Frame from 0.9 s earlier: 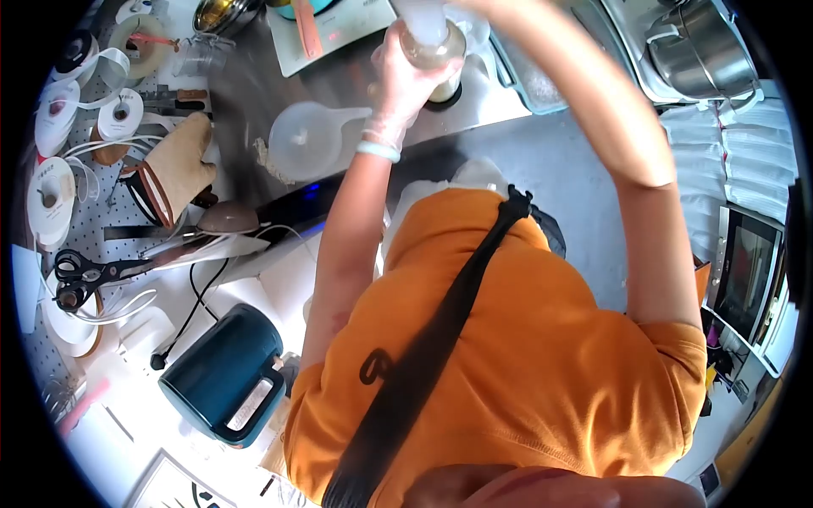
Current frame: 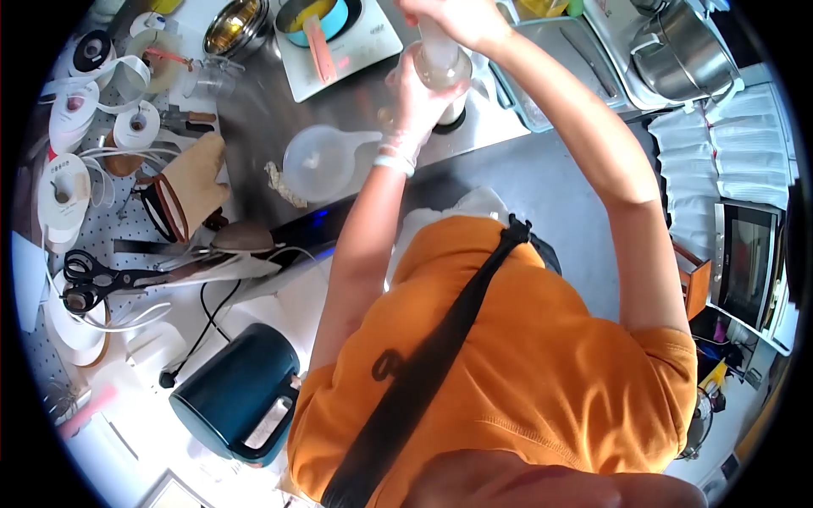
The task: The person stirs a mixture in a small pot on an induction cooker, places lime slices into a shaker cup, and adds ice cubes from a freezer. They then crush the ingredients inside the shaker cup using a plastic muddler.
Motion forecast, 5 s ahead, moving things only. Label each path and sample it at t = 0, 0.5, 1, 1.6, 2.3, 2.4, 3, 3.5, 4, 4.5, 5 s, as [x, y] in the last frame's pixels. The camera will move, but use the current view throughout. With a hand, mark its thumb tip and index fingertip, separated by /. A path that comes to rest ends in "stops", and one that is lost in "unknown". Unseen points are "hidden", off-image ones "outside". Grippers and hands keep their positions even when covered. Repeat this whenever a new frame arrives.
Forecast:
white plastic muddler: [436, 41] [441, 31] [459, 9] [577, 41] [549, 62] [550, 64] [555, 9] stops
clear plastic shaker cup: [443, 84] [442, 84] [447, 82] [455, 76] [439, 91] [447, 101] [448, 91] [510, 55] [553, 46] [545, 55] [545, 40]
clear domed shaker lid: [442, 65] [442, 66] [440, 66] [436, 74] [439, 87] [449, 97] [459, 75] [524, 30] [569, 26] [581, 44] [616, 7]
left hand: [469, 82]/[431, 45] [472, 87]/[431, 48] [462, 79]/[422, 45] [469, 103]/[415, 62] [470, 106]/[433, 81] [470, 114]/[427, 82] [478, 91]/[457, 73] [529, 78]/[498, 33] [571, 71]/[540, 28] [564, 81]/[543, 31] [559, 67]/[530, 22]

